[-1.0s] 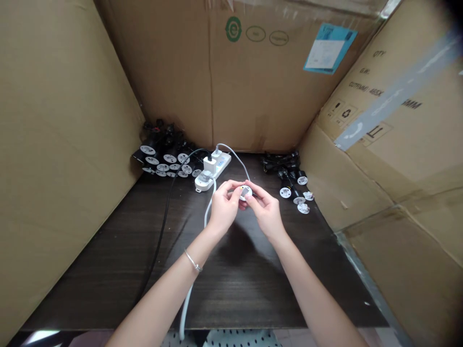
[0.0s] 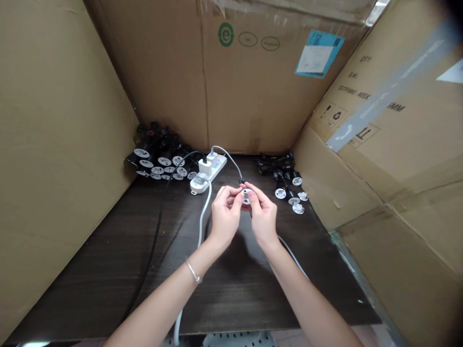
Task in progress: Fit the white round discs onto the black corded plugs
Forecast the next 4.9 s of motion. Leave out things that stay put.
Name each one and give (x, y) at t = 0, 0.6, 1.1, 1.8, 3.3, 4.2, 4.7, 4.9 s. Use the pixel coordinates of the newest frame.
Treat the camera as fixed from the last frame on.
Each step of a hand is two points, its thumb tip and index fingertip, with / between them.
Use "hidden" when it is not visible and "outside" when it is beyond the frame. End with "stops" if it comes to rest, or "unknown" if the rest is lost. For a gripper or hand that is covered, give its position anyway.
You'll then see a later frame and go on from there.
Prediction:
black corded plug with white disc: (246, 196) (246, 192) (245, 191) (207, 150) (165, 141) hidden hidden hidden
black corded plug with white disc: (280, 191) (280, 191) (280, 191) (280, 191) (282, 189) (281, 181) (245, 188) (247, 190)
left hand: (245, 194)/(245, 195) (245, 195)/(249, 180) (246, 197)/(248, 187) (206, 165)/(202, 155) (177, 149)/(174, 130) (214, 174)/(241, 171) (243, 195)/(226, 170) (242, 196)/(235, 177)
right hand: (251, 192)/(245, 184) (255, 193)/(256, 183) (251, 194)/(245, 186) (243, 204)/(269, 169) (280, 190)/(278, 181) (296, 176)/(290, 172) (256, 188)/(257, 179) (256, 189)/(256, 179)

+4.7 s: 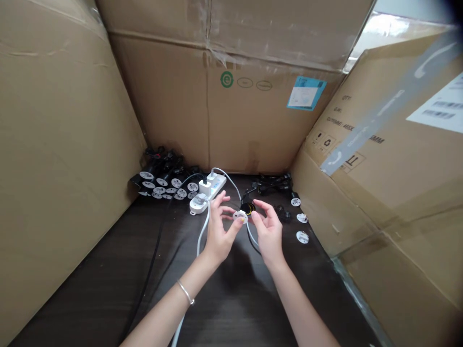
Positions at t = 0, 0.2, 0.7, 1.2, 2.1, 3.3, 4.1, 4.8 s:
left hand: (241, 218)/(225, 194) (240, 219)/(234, 200) (242, 217)/(237, 216) (240, 216)/(236, 218) (238, 212)/(237, 200) (243, 217)/(231, 199) (241, 213)/(239, 208) (245, 218)/(240, 204)
right hand: (254, 212)/(255, 202) (253, 213)/(254, 202) (247, 215)/(246, 205) (248, 221)/(245, 206) (239, 220)/(238, 208) (246, 217)/(248, 208) (249, 215)/(245, 202) (249, 213)/(248, 199)

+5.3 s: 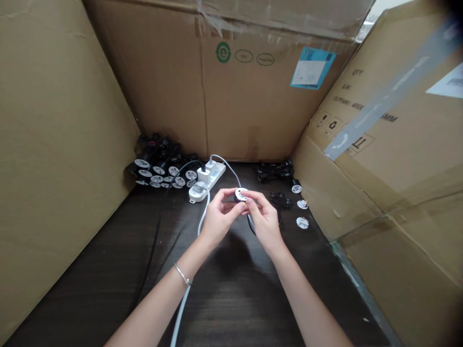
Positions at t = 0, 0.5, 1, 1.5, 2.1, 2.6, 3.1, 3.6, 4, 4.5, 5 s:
black corded plug with white disc: (242, 195) (242, 195) (242, 195) (242, 198) (242, 201) (241, 202) (242, 202) (244, 198) (243, 201) (246, 202) (242, 204)
right hand: (248, 200)/(241, 194) (247, 200)/(240, 196) (245, 201)/(241, 197) (245, 203)/(251, 186) (246, 202)/(242, 190) (244, 204)/(241, 193) (246, 201)/(243, 187) (246, 204)/(245, 187) (243, 206)/(243, 189) (250, 200)/(245, 192) (247, 201)/(240, 190)

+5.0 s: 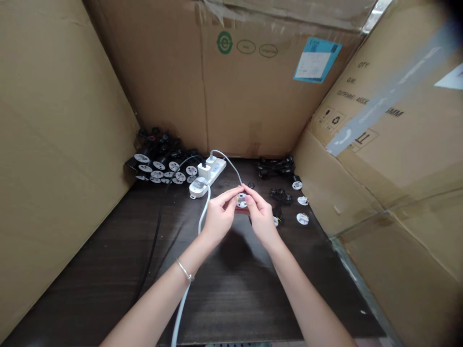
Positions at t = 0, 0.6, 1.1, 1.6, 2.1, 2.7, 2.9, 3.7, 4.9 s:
black corded plug with white disc: (242, 200) (252, 196) (241, 200) (244, 203) (244, 200) (245, 201) (246, 201) (248, 202) (249, 195)
left hand: (239, 198)/(243, 188) (243, 198)/(237, 188) (236, 197)/(240, 205) (240, 201)/(241, 216) (245, 204)/(244, 208) (247, 205)/(246, 207) (248, 206)/(247, 205) (250, 205)/(249, 206) (250, 202)/(246, 204)
right hand: (247, 197)/(241, 185) (262, 194)/(257, 188) (248, 200)/(242, 188) (249, 201)/(242, 194) (252, 198)/(245, 189) (251, 197)/(246, 190) (251, 198)/(247, 189) (252, 197)/(249, 190) (252, 196)/(249, 182)

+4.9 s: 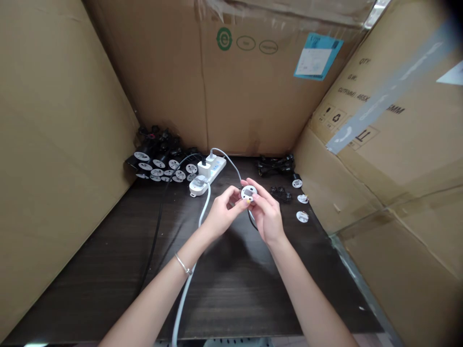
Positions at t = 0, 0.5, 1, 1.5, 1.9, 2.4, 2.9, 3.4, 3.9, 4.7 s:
black corded plug with white disc: (249, 193) (246, 197) (248, 200) (247, 196) (248, 199) (248, 196) (247, 199) (250, 199) (240, 198) (220, 213)
left hand: (249, 200)/(246, 201) (242, 194)/(243, 206) (245, 197)/(244, 210) (238, 192)/(241, 208) (246, 198)/(245, 207) (243, 196)/(242, 210) (244, 198)/(242, 210) (246, 198)/(244, 208) (242, 202)/(241, 180) (224, 217)/(226, 208)
right hand: (252, 193)/(249, 180) (250, 194)/(243, 183) (252, 196)/(244, 190) (257, 189)/(243, 183) (248, 194)/(242, 191) (252, 191)/(243, 186) (246, 195)/(241, 191) (249, 194)/(243, 189) (243, 200)/(238, 183) (229, 215)/(219, 193)

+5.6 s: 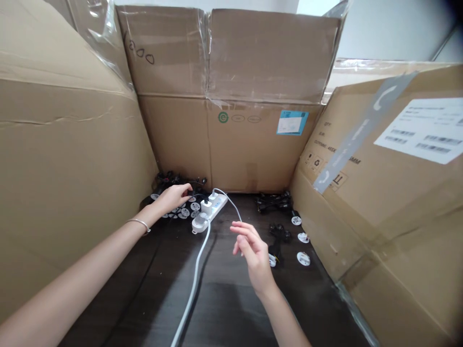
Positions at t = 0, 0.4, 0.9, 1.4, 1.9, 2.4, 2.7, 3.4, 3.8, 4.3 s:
black corded plug with white disc: (273, 256) (273, 256) (271, 256) (269, 255) (239, 237) (240, 236) (239, 235) (243, 234) (239, 236) (238, 229)
left hand: (192, 197)/(192, 193) (193, 202)/(192, 197) (177, 184)/(177, 178) (241, 237)/(245, 232) (235, 240)/(236, 221) (238, 241)/(243, 225) (239, 241)/(242, 226) (238, 246)/(246, 226) (233, 242)/(242, 227) (231, 236)/(232, 219)
right hand: (240, 236)/(231, 231) (244, 233)/(235, 230) (268, 223)/(257, 221) (266, 253)/(271, 246) (237, 237)/(241, 223) (242, 240)/(239, 224) (241, 240)/(241, 228) (245, 242)/(245, 225) (246, 243)/(241, 227) (245, 241)/(252, 227)

